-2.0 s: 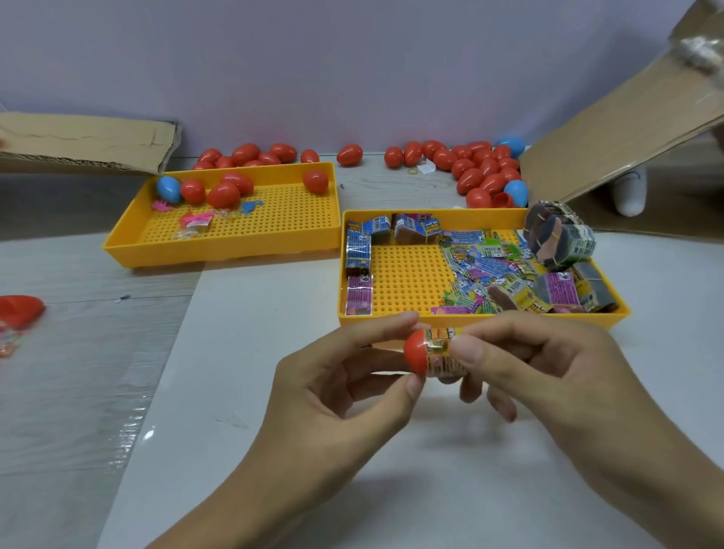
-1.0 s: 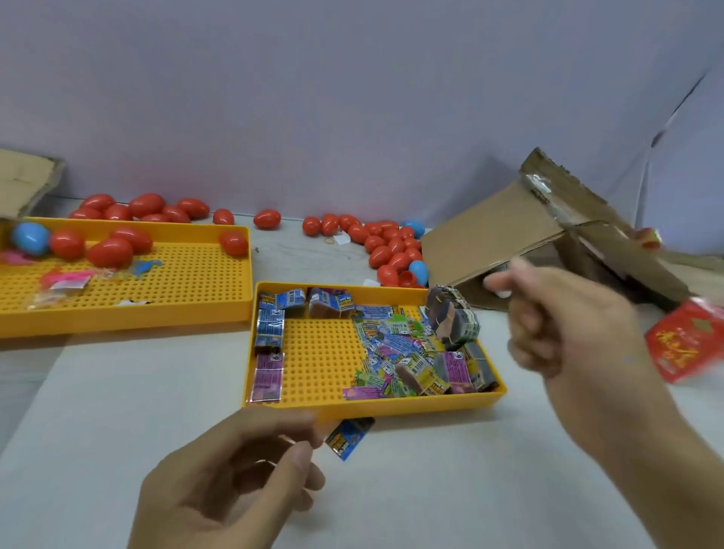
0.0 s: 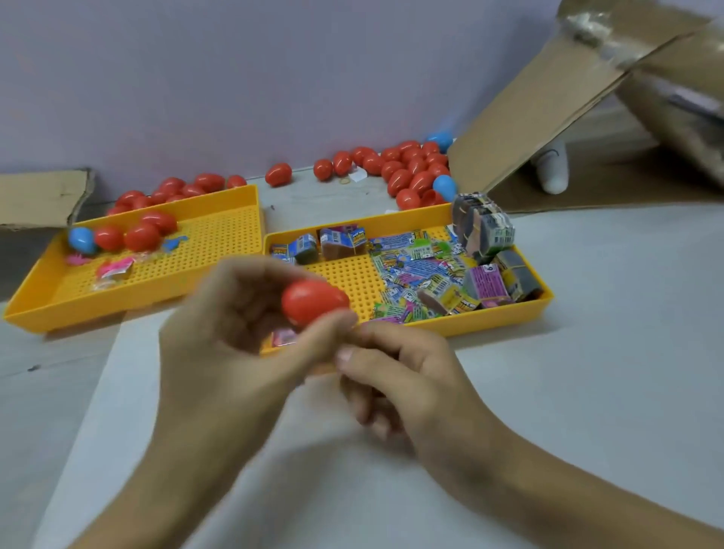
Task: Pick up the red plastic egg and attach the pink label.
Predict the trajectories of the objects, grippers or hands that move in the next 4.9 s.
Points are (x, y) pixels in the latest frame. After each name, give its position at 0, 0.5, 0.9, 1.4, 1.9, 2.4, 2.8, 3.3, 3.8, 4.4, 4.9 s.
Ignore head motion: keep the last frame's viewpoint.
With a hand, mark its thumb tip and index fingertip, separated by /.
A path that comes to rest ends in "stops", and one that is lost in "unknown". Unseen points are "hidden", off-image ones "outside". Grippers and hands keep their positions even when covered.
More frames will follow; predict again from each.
red plastic egg: (313, 302) (321, 386) (324, 368) (322, 362) (328, 364) (324, 364) (299, 361) (283, 376) (287, 379) (280, 377) (277, 377)
pink sleeve label: (387, 320) (387, 320) (387, 320) (387, 320) (387, 320) (387, 320) (387, 320) (390, 305) (344, 380) (335, 390) (351, 377)
left hand: (357, 328)/(312, 272) (356, 420)/(315, 340) (289, 382)/(305, 351) (286, 384)/(299, 333) (308, 394)/(288, 330) (312, 398)/(285, 327) (303, 384)/(282, 338) (284, 381)/(306, 350) (319, 393)/(342, 384) (308, 391)/(316, 392) (308, 400)/(313, 386)
right hand: (333, 365)/(329, 395) (337, 377)/(335, 384) (343, 362)/(336, 364) (339, 384)/(317, 343) (342, 398)/(324, 357) (344, 364)/(325, 348) (355, 344)/(383, 296) (367, 325)/(362, 316) (318, 437)/(333, 377) (307, 429)/(313, 369) (324, 404)/(326, 369)

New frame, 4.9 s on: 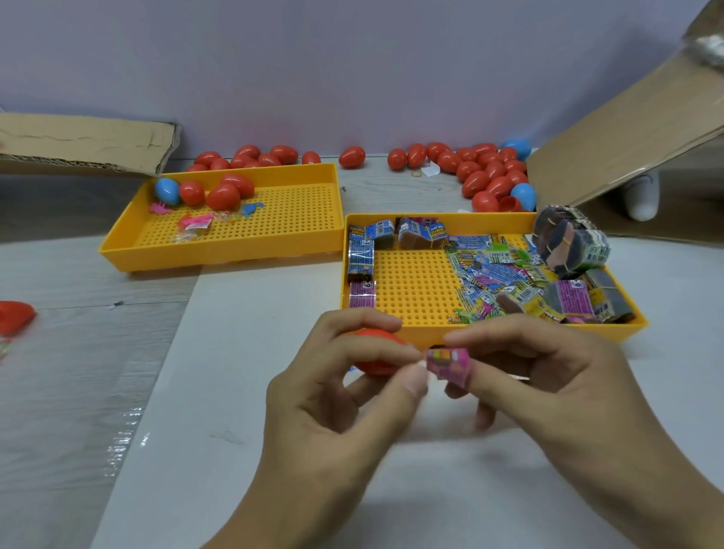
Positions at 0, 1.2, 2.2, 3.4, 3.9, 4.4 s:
red plastic egg: (378, 352) (418, 373) (406, 363) (417, 371) stops
pink sleeve label: (448, 366) (468, 369) (456, 384) (460, 390) (452, 379) (458, 381)
left hand: (421, 379)/(423, 366) (438, 388)/(449, 331) (421, 381)/(428, 326) (441, 391)/(433, 312) (434, 395)/(417, 305) (435, 391)/(426, 321)
right hand: (437, 386)/(437, 353) (469, 362)/(448, 335) (467, 365)/(437, 354) (465, 367)/(443, 368) (449, 382)/(449, 368) (451, 369)/(448, 362)

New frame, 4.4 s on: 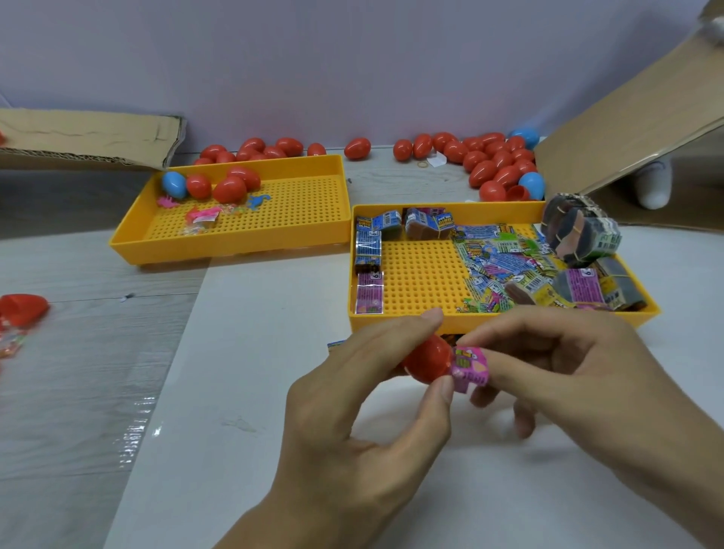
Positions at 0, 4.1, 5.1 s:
red plastic egg: (428, 358) (456, 363) (468, 366)
left hand: (446, 378)/(436, 309) (466, 378)/(455, 307) (455, 376)/(449, 299)
right hand: (461, 357)/(458, 350) (465, 343)/(426, 347) (472, 330)/(432, 359)

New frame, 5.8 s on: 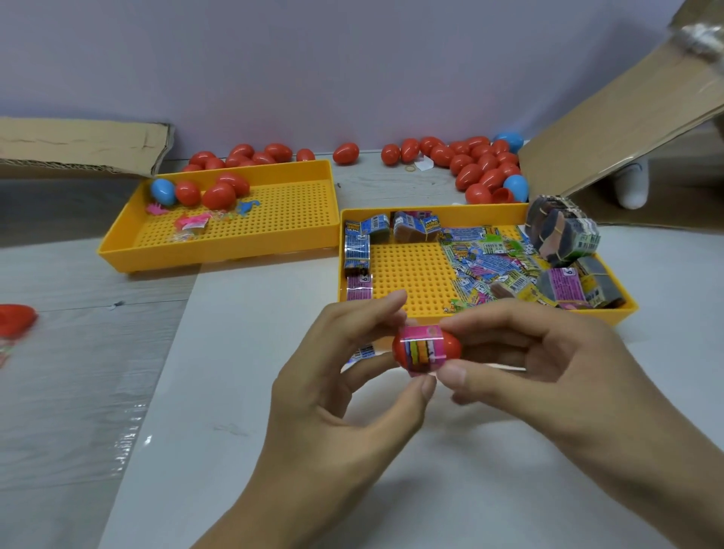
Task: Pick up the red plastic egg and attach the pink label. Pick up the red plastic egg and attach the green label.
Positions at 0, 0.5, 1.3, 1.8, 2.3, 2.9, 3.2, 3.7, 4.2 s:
red plastic egg: (427, 349) (452, 310) hidden hidden hidden hidden hidden hidden hidden
pink sleeve label: (423, 349) (447, 312) hidden hidden hidden hidden hidden hidden hidden
red plastic egg: (218, 197) (218, 197) (218, 197) (217, 185) (442, 265) (420, 339) (417, 338) (430, 353) (421, 342)
left hand: (428, 382)/(406, 292) (408, 359)/(392, 291) (403, 335)/(413, 319) (227, 189)/(219, 176) (444, 290)/(427, 240) (407, 348)/(399, 308) (414, 352)/(396, 309) (409, 348)/(409, 364) (420, 360)/(415, 311)
right hand: (447, 383)/(436, 334) (459, 358)/(447, 313) (429, 321)/(415, 349) (407, 345)/(380, 363) (425, 317)/(406, 336) (438, 321)/(416, 366) (437, 322)/(415, 360) (452, 320)/(441, 377) (444, 343)/(426, 333)

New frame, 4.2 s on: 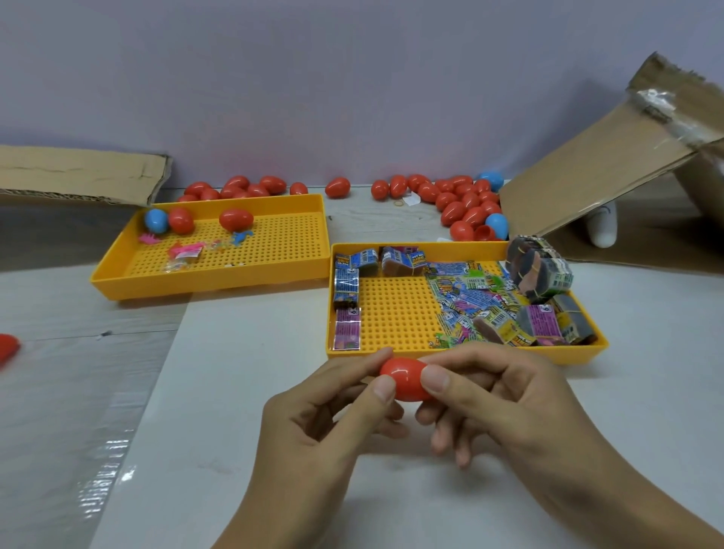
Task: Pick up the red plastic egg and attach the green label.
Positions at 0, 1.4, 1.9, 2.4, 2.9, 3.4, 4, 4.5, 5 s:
red plastic egg: (406, 379) (376, 399) (363, 397) (353, 401) (368, 396) (356, 404) (355, 405) (368, 417) (381, 392)
green sleeve label: hidden (434, 385) (426, 401) (409, 393) (414, 405) (405, 389) (408, 396) (417, 411) (417, 384)
blue sleeve label: hidden (432, 447) (426, 426) stops
left hand: (404, 399)/(400, 349) (404, 402)/(426, 386) (397, 392)/(422, 369) (391, 389)/(410, 396) (385, 387)/(404, 390) (413, 406)/(405, 403) (400, 404)/(407, 399) (413, 413)/(424, 399) (414, 415)/(386, 336)
right hand: (428, 382)/(411, 371) (404, 418)/(422, 396) (424, 398)/(423, 436) (416, 423)/(400, 370) (430, 418)/(407, 395) (421, 426)/(418, 377) (431, 429)/(420, 431) (431, 426)/(413, 422) (417, 394)/(417, 390)

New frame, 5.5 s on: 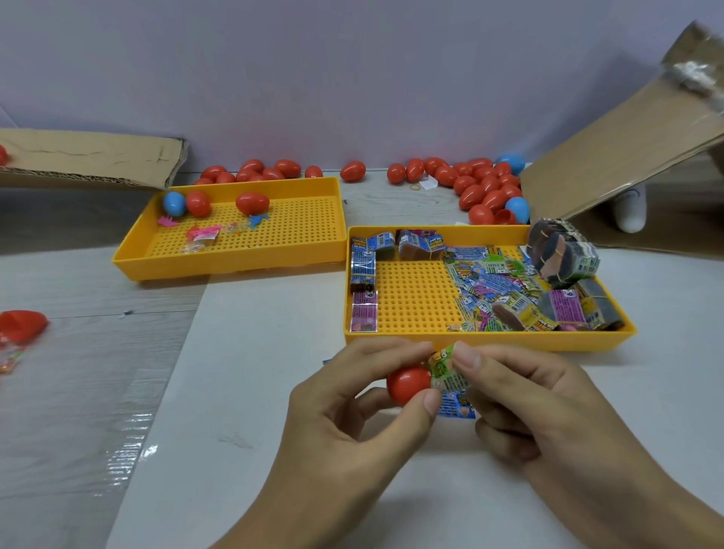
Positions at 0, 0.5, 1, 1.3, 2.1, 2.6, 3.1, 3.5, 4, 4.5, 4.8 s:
red plastic egg: (408, 385) (406, 380) (396, 374) (400, 380) (387, 366) (413, 389) (412, 380) (409, 377) (407, 381) (419, 396) (405, 381)
green sleeve label: (448, 369) (442, 367) (429, 370) (435, 381) (427, 370) (454, 398) (461, 377) (454, 381) (446, 386) (458, 400) (446, 396)
left hand: (436, 399)/(436, 343) (439, 400)/(432, 331) (421, 393)/(416, 329) (424, 398)/(412, 348) (404, 381)/(398, 329) (431, 401)/(430, 354) (428, 394)/(421, 343) (422, 391)/(424, 347) (428, 398)/(427, 353) (436, 406)/(446, 351) (418, 375)/(424, 331)
right hand: (444, 361)/(446, 394) (433, 383)/(462, 401) (440, 376)/(430, 391) (447, 377)/(424, 394) (445, 387)/(435, 365) (458, 411)/(442, 407) (461, 387)/(440, 382) (439, 381)/(446, 378) (451, 393)/(439, 373) (439, 394)/(434, 383) (462, 403)/(436, 369)

